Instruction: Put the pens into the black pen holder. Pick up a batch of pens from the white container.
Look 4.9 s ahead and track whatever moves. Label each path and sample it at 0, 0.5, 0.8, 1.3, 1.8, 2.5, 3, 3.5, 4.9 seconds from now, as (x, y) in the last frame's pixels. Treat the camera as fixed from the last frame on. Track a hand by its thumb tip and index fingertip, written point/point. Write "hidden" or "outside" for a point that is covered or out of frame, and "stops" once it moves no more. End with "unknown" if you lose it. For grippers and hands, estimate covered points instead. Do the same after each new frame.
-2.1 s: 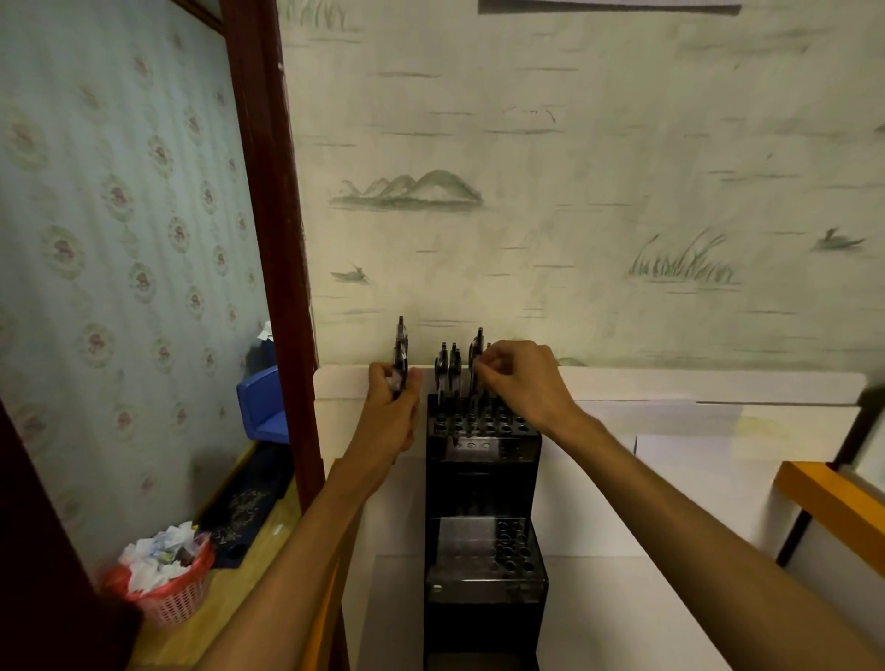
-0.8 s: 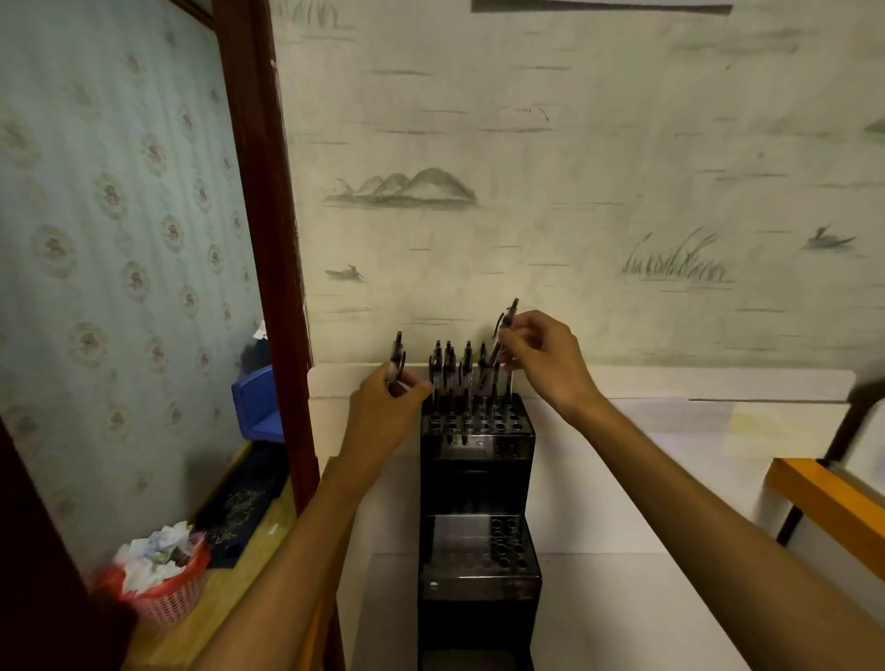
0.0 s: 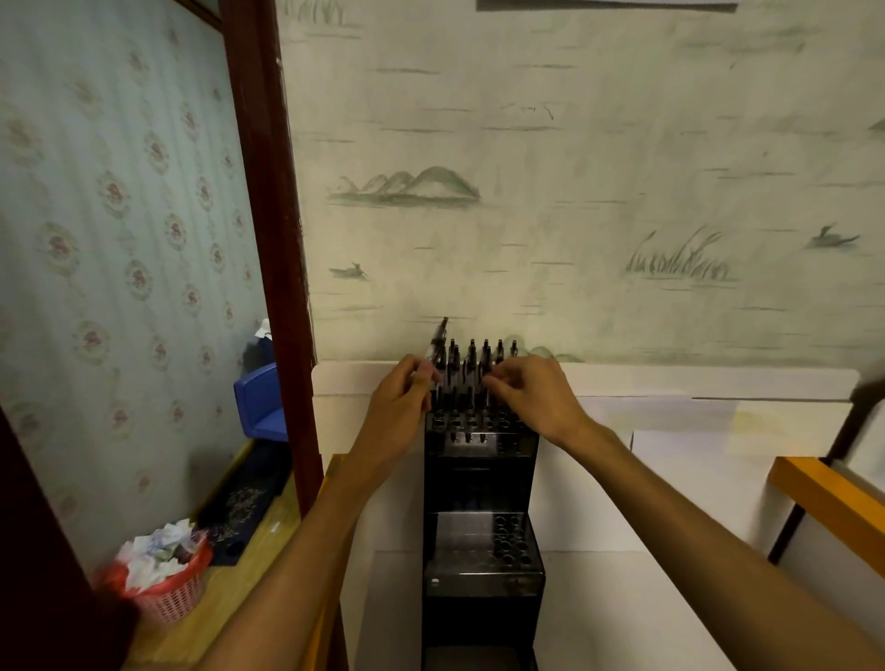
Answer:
black click pen: (434, 346) (471, 351) (483, 350) (512, 343) (498, 372) hidden hidden hidden hidden
left hand: (427, 361)/(440, 378) (460, 373)/(469, 384) (473, 374)/(476, 376) (424, 379)/(421, 378) (418, 396)/(418, 398) (504, 419)/(506, 405) (867, 547)/(856, 512) outside outside
right hand: (483, 377)/(486, 380) (477, 348)/(473, 345) (482, 340)/(480, 346) (506, 331)/(514, 326) (493, 362)/(504, 361) (563, 414)/(566, 404) outside outside outside

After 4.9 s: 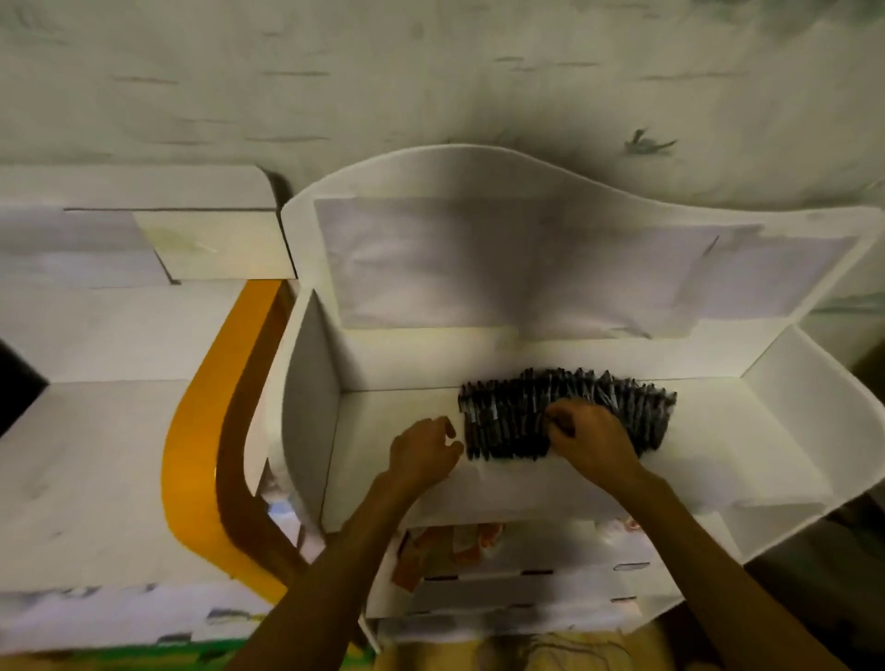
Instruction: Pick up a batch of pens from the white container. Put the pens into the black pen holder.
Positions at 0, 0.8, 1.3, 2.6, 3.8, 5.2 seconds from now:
bunch of black pens: hidden (474, 421) (459, 423) (432, 388) (422, 396) outside
left hand: (460, 440)/(450, 431) (487, 415)/(467, 431) (484, 420)/(453, 422) (449, 409)/(442, 409) (447, 392)/(445, 409) outside
right hand: (551, 425)/(545, 416) (561, 403)/(554, 396) (572, 403)/(563, 393) (569, 402)/(558, 395) (542, 382)/(532, 372) outside

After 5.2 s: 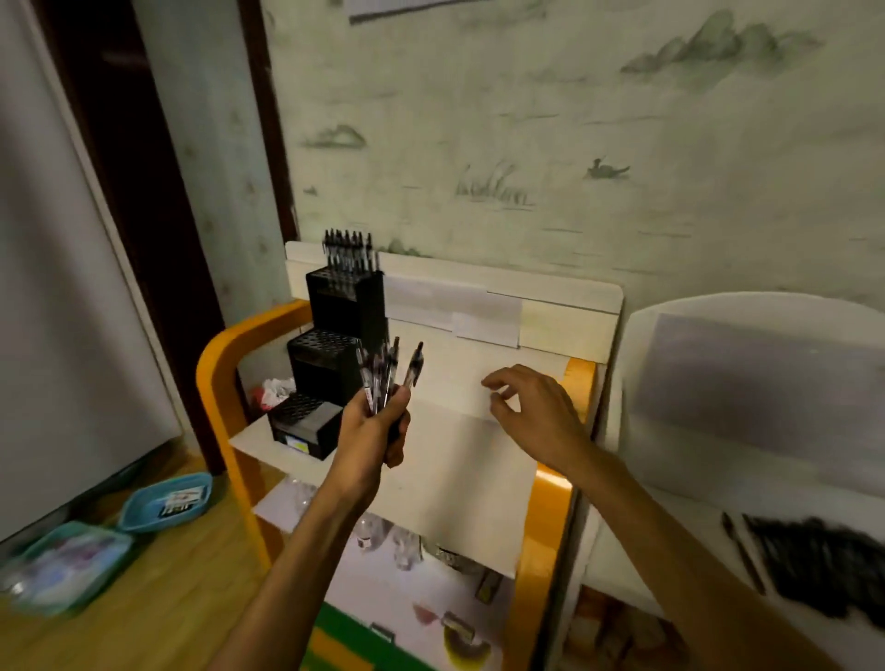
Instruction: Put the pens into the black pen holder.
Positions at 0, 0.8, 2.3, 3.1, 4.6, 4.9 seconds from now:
bunch of black pens: (384, 378) (237, 297) (310, 240) (298, 237) stops
black click pen: hidden hidden (333, 239) (359, 240) hidden hidden
left hand: (408, 391)/(403, 402) (258, 308)/(251, 324) (316, 246)/(319, 252) (304, 248)/(304, 251) (298, 249)/(296, 258) (293, 251)/(298, 256)
right hand: (493, 397)/(482, 383) (349, 325)/(348, 316) (337, 230)/(335, 236) (358, 233)/(363, 235) (326, 212)/(329, 220) (316, 217)/(323, 222)

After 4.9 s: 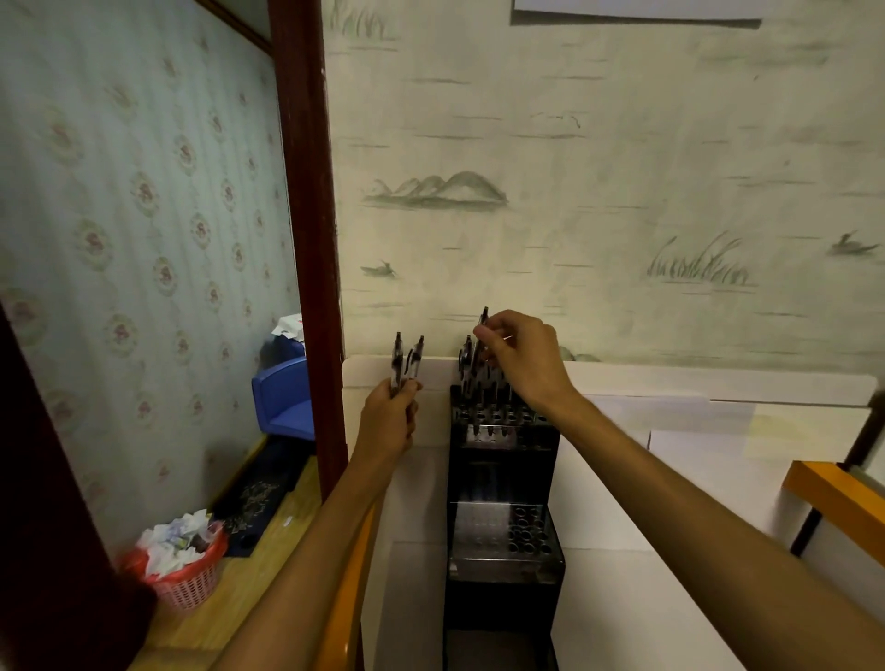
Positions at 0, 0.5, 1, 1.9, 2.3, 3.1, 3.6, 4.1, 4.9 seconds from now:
bunch of black pens: (405, 362) (409, 353) (432, 358) (416, 358) (418, 357) hidden hidden hidden hidden
black click pen: (478, 346) (464, 379) hidden hidden hidden hidden hidden hidden hidden
black click pen: hidden hidden (469, 350) (496, 344) (478, 374) hidden hidden hidden hidden
black click pen: hidden hidden hidden hidden hidden (484, 352) (514, 336) (511, 345) (501, 376)
black click pen: hidden hidden hidden hidden hidden (455, 359) (428, 358) (424, 357) (446, 364)
left hand: (410, 382)/(422, 388) (412, 369)/(429, 373) (458, 372)/(458, 369) (418, 371)/(431, 379) (425, 364)/(436, 365) (480, 372)/(479, 361) (439, 359)/(432, 393) (433, 364)/(432, 392) (453, 374)/(449, 399)
right hand: (478, 325)/(480, 330) (459, 364)/(471, 385) (479, 333)/(474, 346) (496, 327)/(498, 329) (481, 366)/(484, 364) (497, 331)/(492, 342) (522, 321)/(517, 318) (513, 324)/(508, 322) (501, 359)/(510, 356)

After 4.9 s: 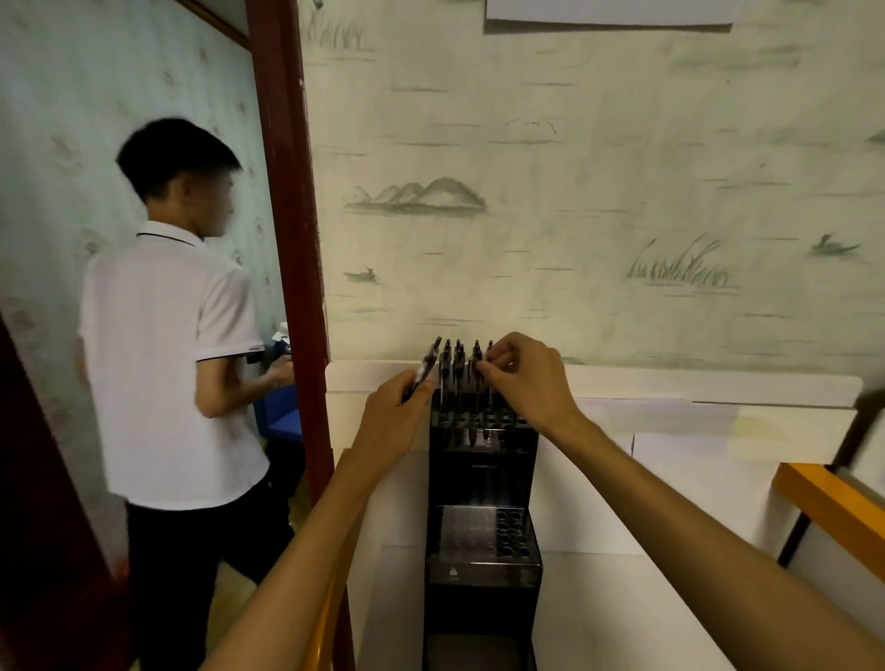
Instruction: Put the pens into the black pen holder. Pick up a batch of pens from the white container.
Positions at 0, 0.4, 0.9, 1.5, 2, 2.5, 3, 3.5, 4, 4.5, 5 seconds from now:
black click pen: (423, 368) (453, 370) (506, 332) (496, 365) (501, 388) hidden hidden hidden hidden hidden hidden
left hand: (431, 377)/(426, 402) (458, 378)/(455, 401) (460, 395)/(453, 393) (438, 396)/(438, 386) (447, 402)/(447, 390) (581, 448)/(586, 427) outside outside outside outside outside
right hand: (478, 362)/(488, 359) (466, 361)/(462, 357) (516, 315)/(513, 320) (495, 347)/(499, 347) (498, 379)/(503, 380) (634, 450)/(634, 434) outside outside outside outside outside

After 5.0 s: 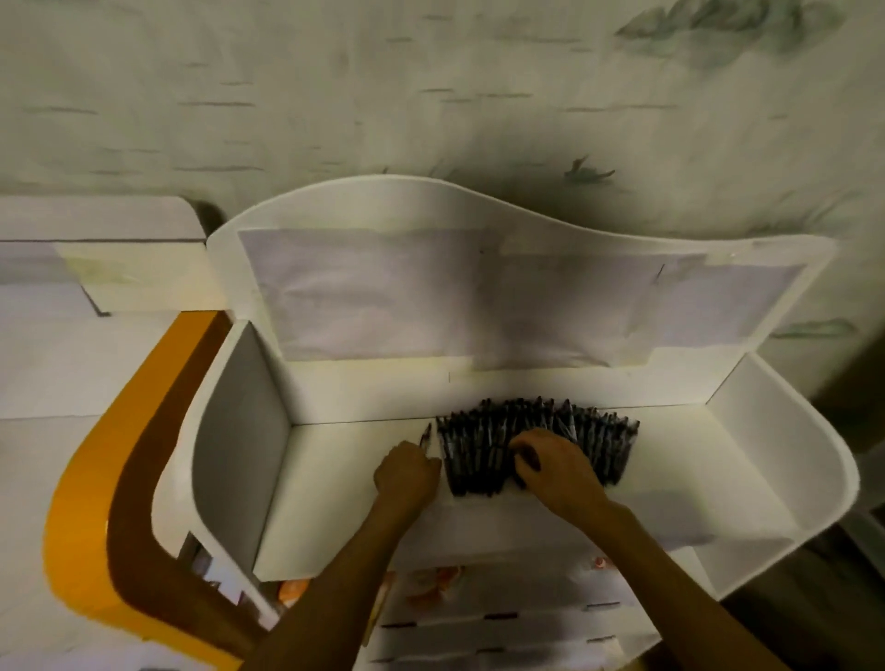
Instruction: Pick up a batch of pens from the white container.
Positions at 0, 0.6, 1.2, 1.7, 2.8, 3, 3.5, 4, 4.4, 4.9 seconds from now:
bunch of black pens: hidden (440, 447) (431, 432) (431, 458) (423, 426) (400, 408) (385, 398) (378, 421) (390, 427) (368, 377)
left hand: (428, 456)/(414, 462) (452, 448)/(427, 459) (452, 442)/(429, 457) (445, 451)/(424, 454) (422, 452)/(411, 457) (414, 433)/(407, 431) (399, 391)/(403, 422) (396, 412)/(397, 433) (399, 437)/(401, 448) (407, 383)/(380, 385)
right hand: (518, 453)/(512, 444) (527, 448)/(519, 442) (531, 440)/(521, 433) (533, 441)/(523, 433) (519, 432)/(510, 426) (512, 428)/(504, 422) (509, 418)/(500, 411) (514, 417)/(504, 410) (514, 417)/(504, 410) (466, 396)/(455, 386)

